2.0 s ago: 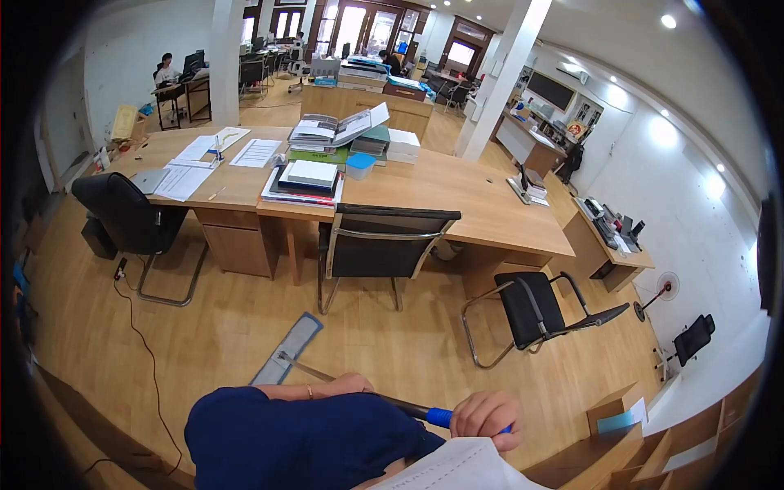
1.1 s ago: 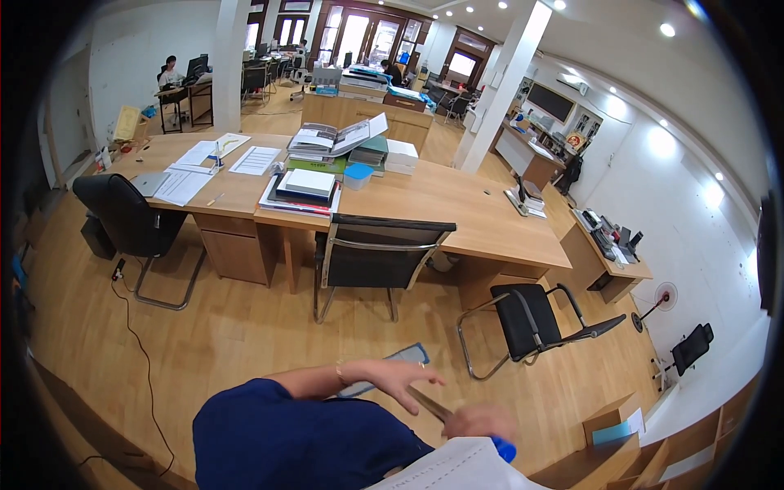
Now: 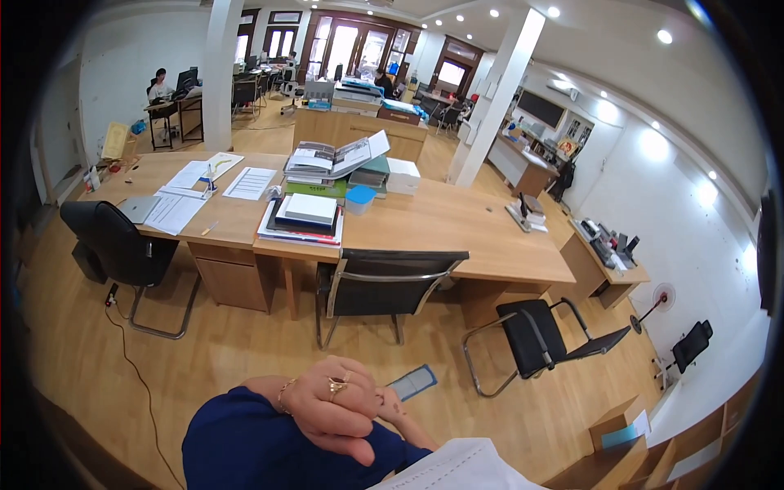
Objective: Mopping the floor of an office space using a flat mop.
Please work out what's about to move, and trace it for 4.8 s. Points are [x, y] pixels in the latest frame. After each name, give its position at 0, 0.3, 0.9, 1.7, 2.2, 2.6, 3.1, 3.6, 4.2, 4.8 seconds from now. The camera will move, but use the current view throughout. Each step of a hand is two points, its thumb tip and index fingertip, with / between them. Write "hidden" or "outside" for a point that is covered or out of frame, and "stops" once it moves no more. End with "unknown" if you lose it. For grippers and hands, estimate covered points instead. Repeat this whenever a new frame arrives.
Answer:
flat mop with blue-gray head and blue grip: [407, 385] [409, 402] [455, 475] outside [371, 475] [373, 438] [373, 435] [446, 485] [423, 483] [376, 444]
left hand: [367, 460]/[369, 429] outside/[405, 486] outside outside outside outside outside outside outside outside
right hand: [364, 397]/[372, 402] [370, 416]/[380, 421] [413, 463]/[423, 467] outside [374, 467]/[382, 469] [324, 432]/[333, 432] [335, 437]/[349, 440] [394, 471]/[405, 475] [418, 476]/[423, 479] [322, 436]/[330, 435]

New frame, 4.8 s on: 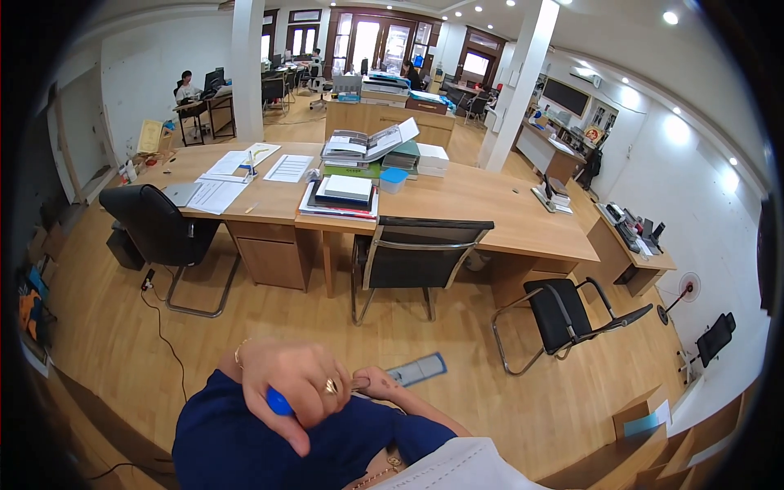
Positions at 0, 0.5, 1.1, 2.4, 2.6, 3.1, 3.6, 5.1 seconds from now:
flat mop with blue-gray head and blue grip: [404, 374] [405, 367] [441, 439] [408, 362] [403, 362] [451, 410] [482, 458] [317, 371]
left hand: [309, 452]/[293, 421] [372, 480]/[363, 455] [393, 478]/[399, 456] [354, 461]/[338, 427] [369, 471]/[353, 445] outside/[393, 483] outside/[408, 487] [186, 445]/[191, 427]
right hand: [354, 387]/[361, 386] [367, 389]/[378, 391] [433, 440]/[440, 442] [368, 379]/[379, 381] [371, 382]/[384, 385] [408, 416]/[416, 420] [439, 449]/[445, 454] [308, 391]/[315, 393]

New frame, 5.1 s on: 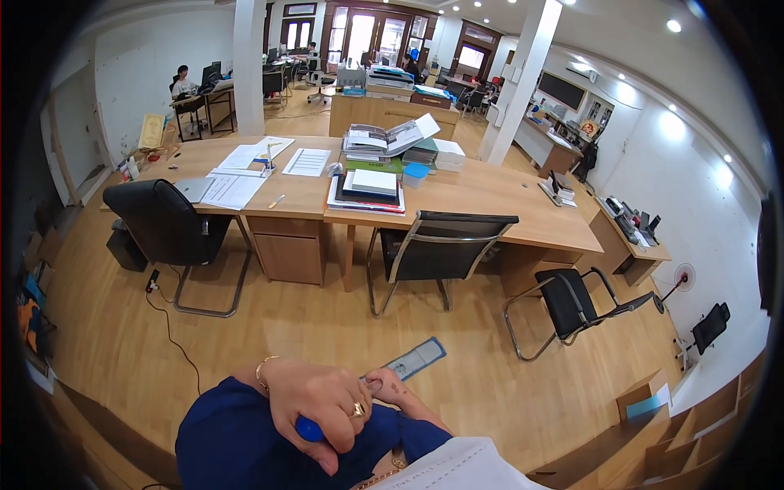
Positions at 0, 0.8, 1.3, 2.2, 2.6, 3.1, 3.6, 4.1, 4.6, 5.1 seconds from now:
flat mop with blue-gray head and blue grip: [404, 364] [429, 437] [404, 422] [418, 394] [459, 438] [465, 449] [405, 435] [275, 362] [332, 378] [461, 407]
left hand: [338, 473]/[336, 450] outside outside outside outside outside outside [218, 472]/[215, 456] outside outside
right hand: [367, 386]/[374, 387] [446, 464]/[452, 466] [430, 462]/[445, 466] [380, 405]/[392, 404] [394, 428]/[400, 429] [400, 436]/[405, 433] [361, 416]/[367, 416] [285, 380]/[293, 381] [317, 393]/[322, 395] [406, 408]/[417, 411]

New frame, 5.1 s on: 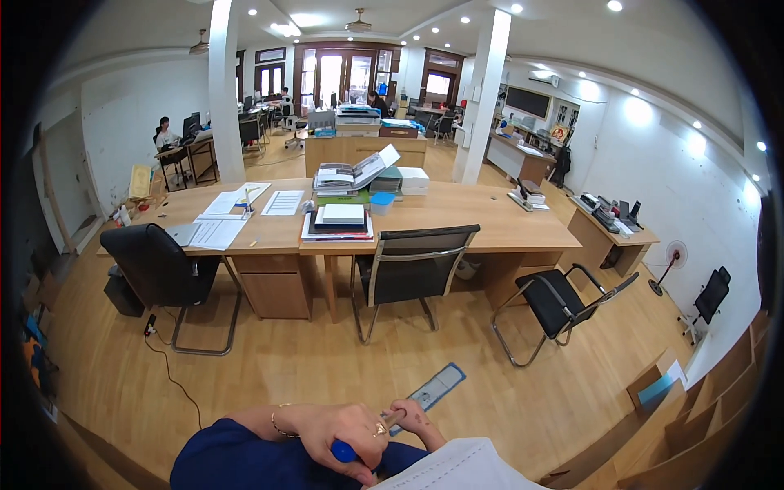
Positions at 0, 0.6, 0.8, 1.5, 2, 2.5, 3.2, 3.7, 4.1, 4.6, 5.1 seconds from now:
flat mop with blue-gray head and blue grip: [420, 397] [352, 435] [341, 420] [294, 387] [281, 376] [388, 420] [290, 388] [255, 367] [286, 407] [306, 475] [279, 459]
left hand: [367, 477]/[361, 463] [343, 474]/[346, 461] [312, 446]/[313, 443] [166, 415]/[166, 407] [205, 452]/[205, 443] [273, 460]/[272, 451] [158, 401]/[159, 396] [147, 409]/[150, 404] [158, 441]/[162, 429] [183, 473]/[192, 466] [168, 435]/[171, 431]
right hand: [382, 412]/[395, 416] [405, 439]/[417, 442] [399, 449]/[408, 448] [284, 411]/[291, 411] [285, 410]/[291, 409] [371, 432]/[373, 431] [283, 409]/[290, 408] [265, 401]/[273, 402] [288, 421]/[301, 425] [339, 476]/[346, 478] [319, 471]/[326, 472]

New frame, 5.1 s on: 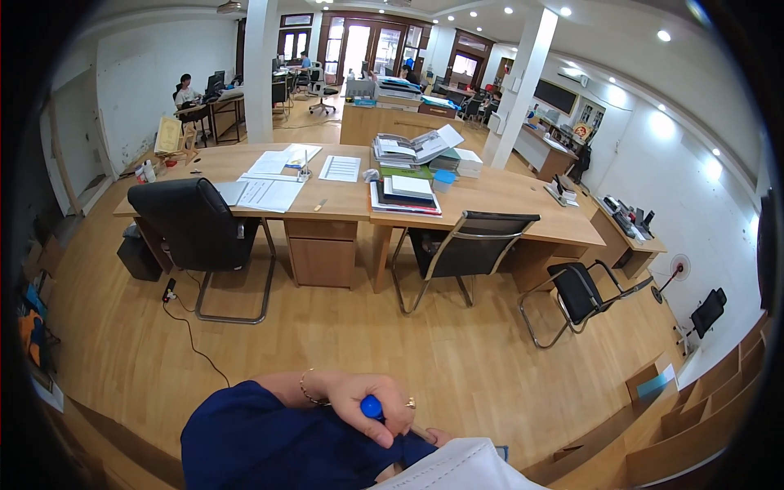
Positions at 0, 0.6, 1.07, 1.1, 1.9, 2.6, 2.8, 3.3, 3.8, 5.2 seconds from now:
flat mop with blue-gray head and blue grip: [423, 432] [328, 332] [291, 302] [291, 303] [361, 443] [285, 382] [269, 387] [232, 315] [229, 313] [242, 358]
left hand: [388, 446]/[379, 440] [230, 389]/[225, 383] [237, 380]/[233, 370] [238, 382]/[234, 372] [217, 437]/[222, 431] [211, 397]/[213, 393] [174, 353]/[175, 353] [134, 349]/[133, 344] [144, 369]/[146, 362] [156, 311]/[158, 311]
right hand: [418, 441]/[423, 441] [307, 363]/[312, 360] [292, 339]/[304, 341] [293, 340]/[305, 341] [345, 431]/[353, 432] [337, 434]/[348, 435] [310, 407]/[316, 409] [243, 346]/[249, 347] [245, 353]/[256, 355] [286, 384]/[294, 388]

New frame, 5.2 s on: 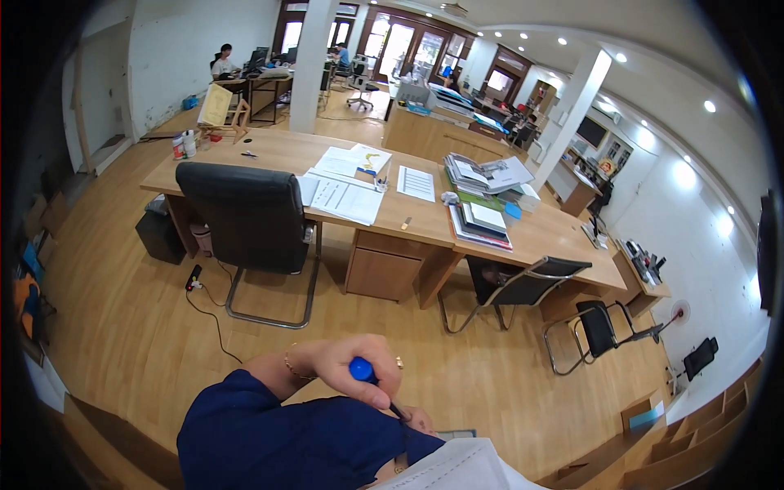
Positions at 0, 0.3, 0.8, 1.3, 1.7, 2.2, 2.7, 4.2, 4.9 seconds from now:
flat mop with blue-gray head and blue grip: [397, 410] [399, 385] [354, 339] [400, 446] [392, 447] [280, 335] [237, 284] [332, 468] [251, 393]
left hand: [383, 409]/[373, 403] [314, 422]/[302, 416] [298, 426]/[295, 413] [361, 474]/[360, 460] [377, 451]/[374, 448] [221, 334]/[227, 336] [147, 287]/[152, 285] [220, 377]/[221, 372] [147, 288]/[148, 293]
right hand: [395, 418]/[400, 420] [356, 392]/[361, 391] [342, 370]/[350, 372] [392, 440]/[396, 440] [398, 466]/[405, 473] [322, 390]/[330, 395] [269, 330]/[275, 327] [303, 447]/[305, 454] [261, 391]/[265, 394]

